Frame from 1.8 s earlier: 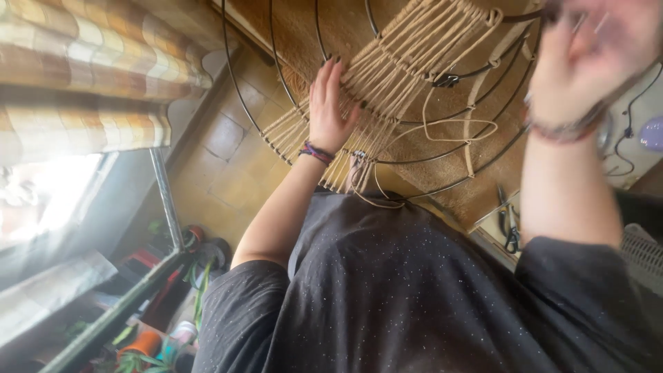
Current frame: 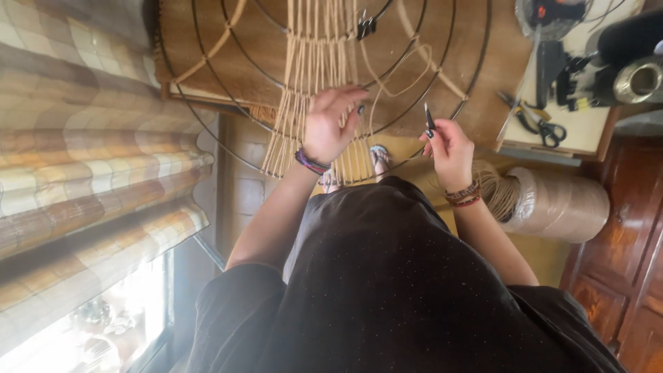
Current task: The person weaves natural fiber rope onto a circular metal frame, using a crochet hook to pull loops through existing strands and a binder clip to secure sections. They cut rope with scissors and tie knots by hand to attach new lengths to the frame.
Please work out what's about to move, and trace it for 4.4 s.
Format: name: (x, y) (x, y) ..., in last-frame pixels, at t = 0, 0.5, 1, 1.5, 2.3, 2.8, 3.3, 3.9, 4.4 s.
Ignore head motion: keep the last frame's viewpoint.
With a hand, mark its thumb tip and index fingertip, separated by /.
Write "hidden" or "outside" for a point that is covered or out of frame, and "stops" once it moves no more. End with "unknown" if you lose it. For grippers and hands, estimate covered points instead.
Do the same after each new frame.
circular metal frame with woven rope: (326, 57) (327, 41) (317, 23) (327, 24) (330, 32) (364, 13) (371, 9) (352, 33) (319, 56)
small black snips: (429, 119) (444, 60) (420, 66) (382, 114) (431, 115) (483, 100) (503, 77) (494, 86) (494, 86)
black binder clip: (366, 27) (366, 27) (366, 27) (366, 27) (366, 27) (366, 27) (366, 27) (366, 27) (321, 57)
loose strand of fiber rope: (399, 88) (399, 88) (399, 88) (399, 88) (399, 88) (399, 88) (399, 88) (341, 86) (303, 84)
left hand: (358, 106)/(371, 93) outside outside outside (351, 96)/(369, 87) (437, 109)/(447, 103) (461, 105)/(472, 99) (362, 92)/(365, 83) (314, 93)/(323, 89)
right hand: (434, 130)/(431, 126) (434, 61)/(428, 55) (410, 70)/(415, 64) (371, 115)/(373, 116) (420, 119)/(424, 113) (481, 112)/(474, 115) (499, 92)/(501, 91) (414, 92)/(404, 84) (320, 54)/(321, 41)

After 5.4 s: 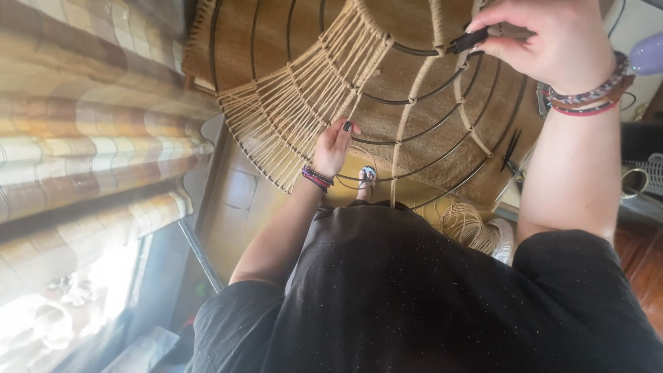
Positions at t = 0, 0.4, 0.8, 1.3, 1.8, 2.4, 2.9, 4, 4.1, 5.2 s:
circular metal frame with woven rope: (368, 83) (362, 90) (362, 90) (355, 102) (357, 105) (372, 93) (351, 100) (346, 123) stops
loose strand of fiber rope: (357, 145) (357, 149) (359, 153) (346, 165) (351, 167) (353, 133) (373, 170) (317, 197) (320, 202) (317, 203)
left hand: (348, 125)/(359, 132) (347, 128)/(357, 135) (341, 130)/(353, 133) (332, 136)/(342, 150) (330, 140)/(338, 156) (367, 113)/(372, 122) (316, 147)/(336, 141) (308, 168)/(312, 176) (307, 170)/(311, 177) (316, 176)/(322, 184)
right hand: (474, 38)/(476, 24) (464, 40)/(474, 9) (390, 128)/(382, 126) (366, 138)/(360, 128) (348, 136)/(342, 129) (346, 117)/(346, 123) (338, 162)/(333, 164) (330, 218)/(335, 220) (323, 233)/(330, 217) (360, 137)/(353, 134)

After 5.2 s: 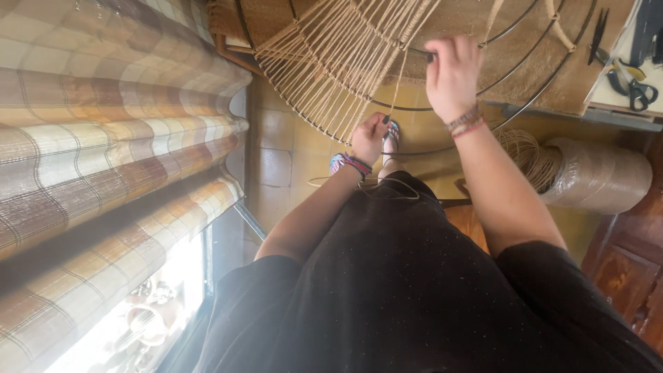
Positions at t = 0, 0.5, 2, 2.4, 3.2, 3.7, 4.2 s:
circular metal frame with woven rope: (409, 47) (408, 38) (413, 54) (406, 58) (411, 67) (411, 62) (410, 69)
loose strand of fiber rope: (378, 155) (387, 148) (415, 154) (412, 125) (361, 162) (354, 189) (380, 188)
left hand: (381, 120)/(388, 128) (369, 108)/(374, 114) (387, 100)/(394, 100) (370, 110)/(379, 110) (355, 152)/(364, 157) (354, 154)/(363, 159) (355, 152)/(357, 151)
right hand: (433, 57)/(424, 54) (399, 46)/(427, 70) (389, 85)/(391, 87) (413, 146)/(403, 148) (390, 131)/(374, 130) (371, 176)/(365, 164) (382, 165)/(375, 161)

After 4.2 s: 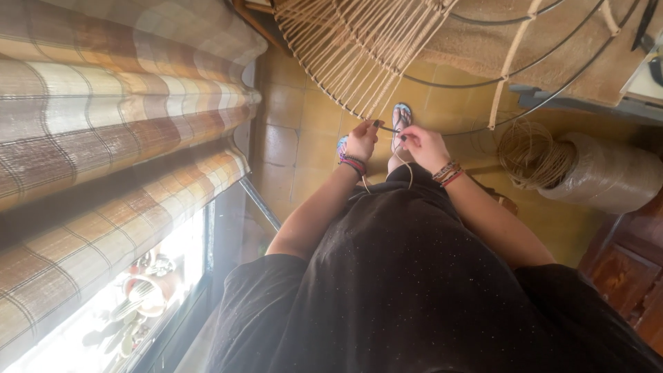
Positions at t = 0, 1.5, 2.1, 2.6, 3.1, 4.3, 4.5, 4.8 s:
circular metal frame with woven rope: (451, 31) (433, 61) (430, 61) (435, 54) (451, 33) (458, 26) stops
loose strand of fiber rope: (399, 164) (385, 134) (396, 150) (464, 142) (385, 150) (437, 112) (451, 157) (435, 154)
left hand: (376, 124)/(377, 124) (384, 125)/(389, 126) (372, 128)/(379, 132) (366, 129)/(366, 131) (406, 104)/(407, 109) (404, 67)/(423, 78) (409, 83)/(417, 81) (414, 86)/(419, 79)
right hand: (404, 139)/(397, 135) (394, 99)/(394, 102) (396, 167)/(388, 169) (478, 116)/(459, 118) (395, 91)/(386, 84) (439, 120)/(438, 125) (469, 153)/(467, 162) (447, 111)/(449, 83)

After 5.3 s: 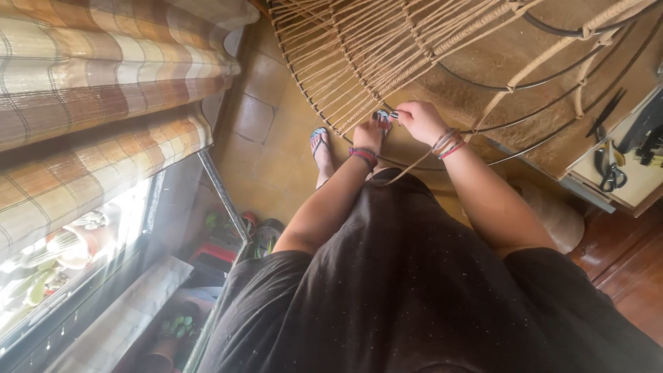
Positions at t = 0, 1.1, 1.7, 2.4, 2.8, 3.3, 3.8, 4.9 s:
circular metal frame with woven rope: (445, 57) (468, 45) (460, 59) (441, 78) (436, 74) stops
loose strand of fiber rope: (409, 166) (457, 56) (482, 58) (396, 145) (392, 119) (378, 123) (386, 160) (385, 115)
left hand: (380, 123)/(387, 126) (439, 73)/(447, 66) (451, 66)/(460, 62) (375, 148)/(376, 151) (370, 140)/(383, 138) (361, 135)/(368, 146) (379, 113)/(383, 106) (414, 90)/(419, 102)
right hand: (393, 111)/(395, 118) (482, 52)/(474, 51) (411, 158)/(418, 130) (473, 91)/(464, 83) (446, 64)/(439, 62) (447, 69)/(439, 62) (448, 66)/(443, 59) (386, 103)/(385, 104)

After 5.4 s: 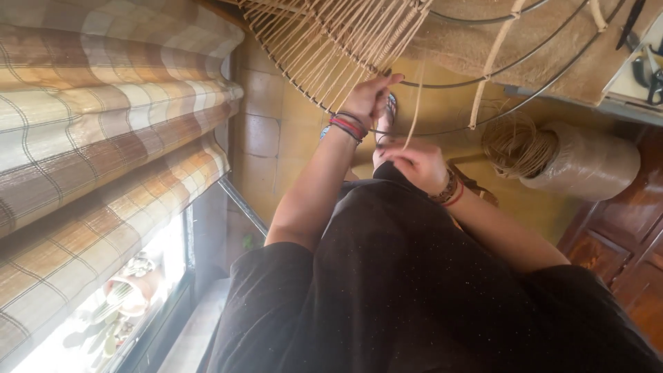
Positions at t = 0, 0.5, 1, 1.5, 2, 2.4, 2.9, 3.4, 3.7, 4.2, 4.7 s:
circular metal frame with woven rope: (425, 31) (414, 56) (418, 61) (418, 59) (417, 61) (417, 59) (424, 63) (423, 55) (420, 58) stops
loose strand of fiber rope: (414, 114) (349, 172) (338, 176) (355, 132) (352, 138) (352, 174) (357, 133) (380, 104) (408, 89) (379, 95) (383, 110)
left hand: (389, 73)/(401, 77) (358, 135)/(360, 138) (355, 133)/(360, 132) (356, 128)/(356, 128) (347, 135)/(344, 127) (361, 131)/(362, 147) (343, 129)/(343, 121) (375, 124)/(375, 127) (398, 95)/(403, 91) (387, 100)/(386, 99) (385, 120)/(383, 121)
right hand: (389, 152)/(381, 152) (388, 140)/(386, 120) (381, 137)/(375, 132) (376, 133)/(374, 133) (370, 114)/(369, 115) (367, 180)/(362, 182) (360, 124)/(363, 127) (383, 98)/(379, 96) (378, 105)/(374, 112) (397, 92)/(386, 91) (395, 95)/(386, 92)

